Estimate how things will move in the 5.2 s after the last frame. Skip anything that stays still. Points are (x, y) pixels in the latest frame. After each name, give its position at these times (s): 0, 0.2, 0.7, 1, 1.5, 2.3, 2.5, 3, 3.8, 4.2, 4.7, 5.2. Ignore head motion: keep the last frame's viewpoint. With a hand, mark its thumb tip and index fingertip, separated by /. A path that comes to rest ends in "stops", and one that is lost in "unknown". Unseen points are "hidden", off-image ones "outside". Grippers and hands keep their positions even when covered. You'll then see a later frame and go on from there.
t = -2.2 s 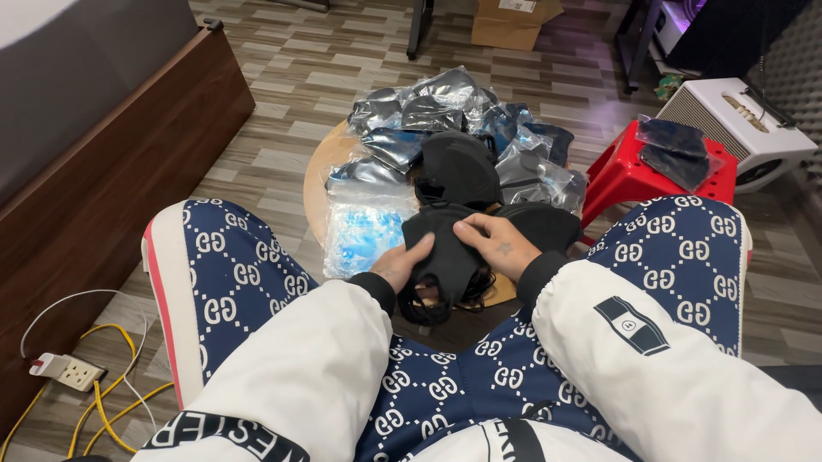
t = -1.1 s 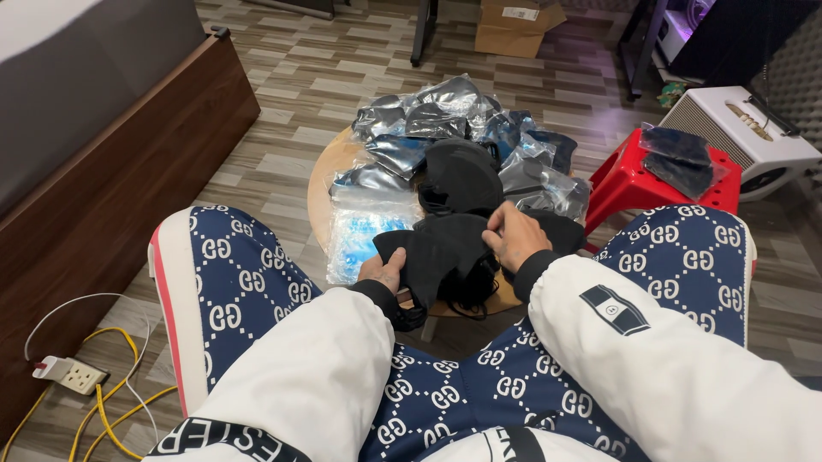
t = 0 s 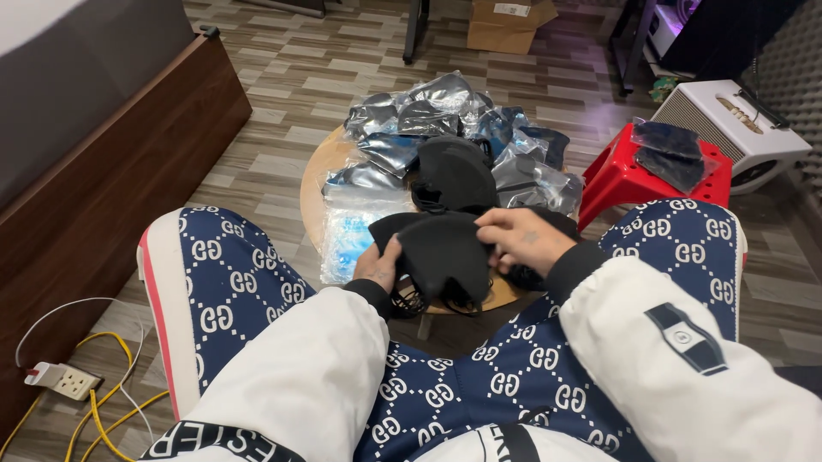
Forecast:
stack of black face masks: (414, 252) (429, 254) (434, 254) (437, 254) (443, 255) (409, 254) (408, 253) (408, 252) (412, 250) (433, 256) (438, 256) (442, 257)
black face mask: hidden hidden hidden hidden hidden (458, 239) (458, 239) (456, 238) (448, 250) (438, 251) hidden hidden
left hand: (410, 232)/(397, 240) (419, 231)/(411, 232) (397, 205)/(410, 232) (428, 217)/(419, 234) (401, 208)/(421, 200) (391, 241)/(378, 250) (402, 235)/(385, 246) (391, 238)/(371, 248) (412, 230)/(395, 236) (416, 238)/(413, 235) (423, 195)/(419, 242) (418, 209)/(418, 233)
right hand: (481, 233)/(475, 229) (471, 235)/(469, 230) (473, 238)/(474, 238) (464, 220)/(464, 228) (465, 238)/(457, 248) (470, 258)/(471, 252) (476, 261)/(473, 251) (480, 251)/(477, 244) (481, 233)/(473, 223) (466, 238)/(471, 235) (467, 241)/(474, 235) (456, 233)/(457, 247)

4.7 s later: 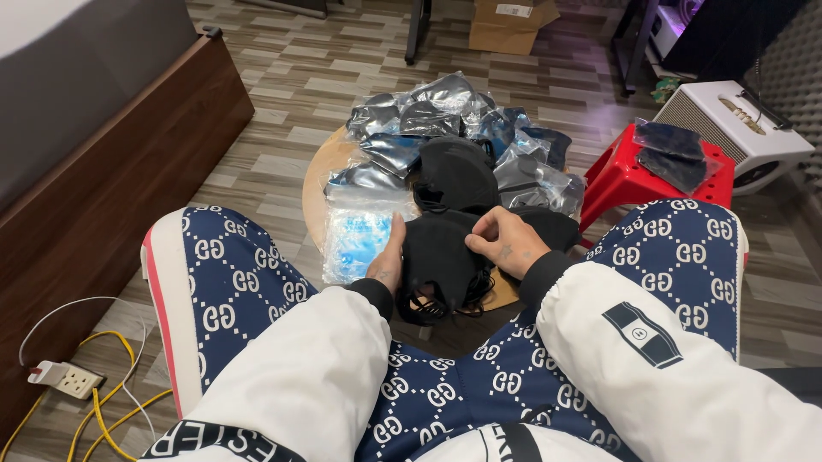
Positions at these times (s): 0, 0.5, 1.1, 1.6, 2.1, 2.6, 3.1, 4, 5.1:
stack of black face masks: (439, 257) (443, 257) (444, 255) (443, 257) (422, 261) (412, 259) (414, 257) (435, 260) (442, 255)
black face mask: hidden hidden hidden hidden (450, 228) (450, 228) (458, 230) (440, 253) hidden
left hand: (423, 196)/(420, 243) (419, 209)/(419, 233) (399, 206)/(428, 204) (395, 203)/(430, 202) (409, 253)/(396, 257) (397, 249)/(381, 254) (404, 248)/(387, 252) (425, 246)/(416, 243) (399, 204)/(423, 199)
right hand: (468, 241)/(475, 235) (457, 234)/(458, 247) (456, 232)/(454, 251) (455, 231)/(443, 248) (456, 241)/(461, 244) (460, 262)/(462, 249) (493, 224)/(496, 203) (465, 238)/(475, 236) (459, 229)/(452, 243)

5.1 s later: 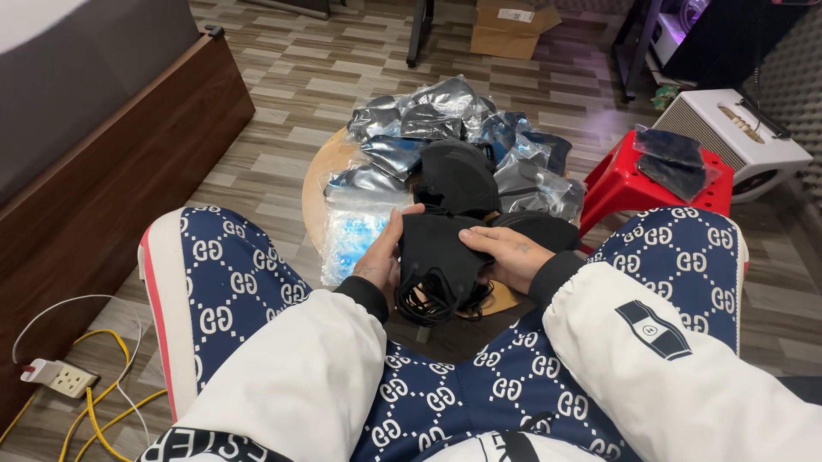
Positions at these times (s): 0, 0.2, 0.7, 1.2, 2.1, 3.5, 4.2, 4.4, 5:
stack of black face masks: (441, 259) (440, 259) (454, 256) (464, 246) (469, 246) (487, 203) (470, 231) (455, 239) (453, 246)
clear plastic bag: hidden hidden hidden (370, 242) (369, 242) (414, 270) (431, 266) (437, 259) (453, 244)
left hand: (399, 207)/(422, 203) (400, 211)/(425, 207) (434, 250)/(425, 243) (355, 242)/(334, 237) (346, 243)/(343, 235) (422, 240)/(415, 240) (445, 249)/(439, 237) (442, 240)/(435, 231) (441, 218)/(403, 168)
right hand: (458, 233)/(451, 247) (452, 232)/(446, 248) (460, 221)/(467, 220) (465, 233)/(473, 228) (465, 232)/(474, 230) (485, 191)/(489, 174) (461, 233)/(451, 211) (458, 241)/(451, 225) (472, 247)/(466, 243)

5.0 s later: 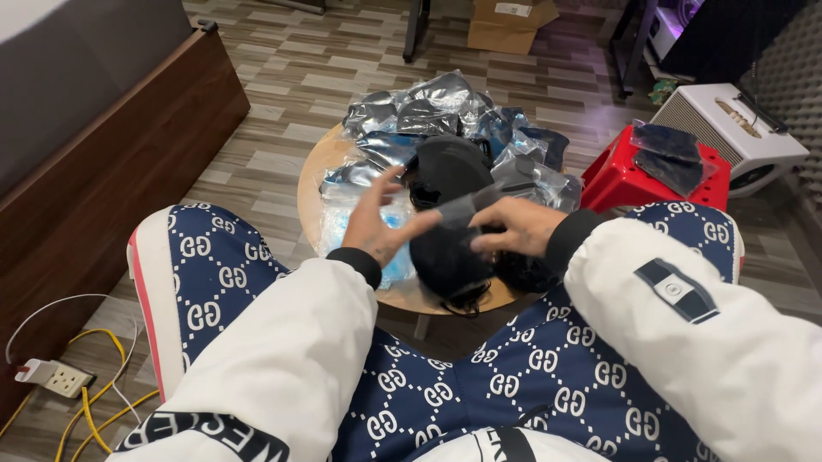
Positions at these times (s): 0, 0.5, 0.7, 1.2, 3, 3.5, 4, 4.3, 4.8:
stack of black face masks: (452, 246) (450, 237) (444, 238) (414, 212) hidden hidden hidden hidden hidden
clear plastic bag: (452, 244) (450, 238) (444, 236) (417, 205) hidden hidden hidden hidden hidden
left hand: (440, 219)/(402, 167) (444, 240)/(430, 230) (436, 234)/(424, 230) (413, 215)/(396, 212) (386, 221)/(387, 219) (385, 222)/(387, 221) (389, 224)/(391, 223) (388, 227)/(389, 226) (389, 227)/(388, 230)
right hand: (472, 248)/(466, 243) (461, 242)/(464, 240) (465, 232)/(468, 226) (448, 252)/(453, 250) unknown

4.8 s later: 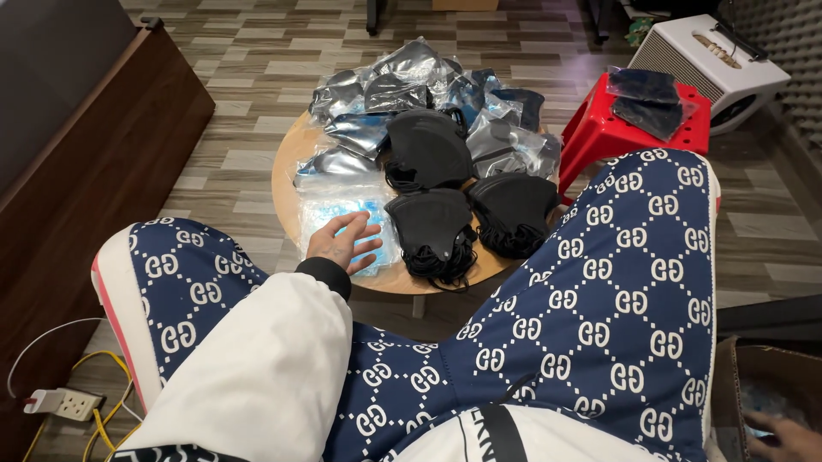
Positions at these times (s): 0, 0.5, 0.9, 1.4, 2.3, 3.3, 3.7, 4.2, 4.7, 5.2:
thick pile of black face masks: (512, 212) (512, 212) (512, 212) (502, 206) (499, 211) (399, 204) (404, 203) stops
black face mask: hidden hidden hidden hidden hidden hidden hidden (433, 201) (414, 234) (391, 236)
left hand: (366, 213)/(366, 216) (329, 203)/(353, 240) (336, 207)/(355, 236) (355, 211)/(366, 237) (362, 214)/(373, 239) (379, 224)/(385, 244) (386, 227)/(393, 245) (389, 228)/(394, 244) (420, 218)/(400, 230) (387, 222)/(372, 233)

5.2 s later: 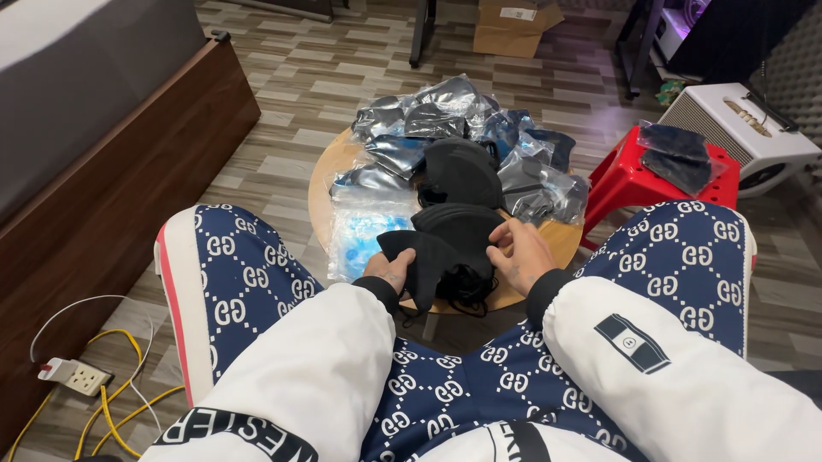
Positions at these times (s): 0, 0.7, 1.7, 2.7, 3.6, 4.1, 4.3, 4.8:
black face mask: (419, 262) (417, 262) (426, 261) (457, 270) (419, 268) stops
black face mask: (459, 231) (460, 230) (442, 257) (457, 270) (419, 268) (422, 269) (419, 267) hidden
black face mask: hidden hidden hidden hidden (454, 226) (463, 226) (481, 221) (430, 270)
left hand: (417, 248)/(399, 256) (412, 250)/(395, 262) (416, 249)/(409, 258) (421, 225)/(437, 227) (404, 247)/(391, 257) (403, 249)/(392, 259) (402, 248)/(388, 259) (407, 239)/(405, 254)
right hand: (490, 249)/(495, 239) (490, 230)/(502, 209) (472, 247)/(472, 238) (470, 251)/(463, 262) (473, 240)/(487, 211) (490, 213)/(502, 200) (508, 194)/(510, 187) (458, 248)/(456, 240)

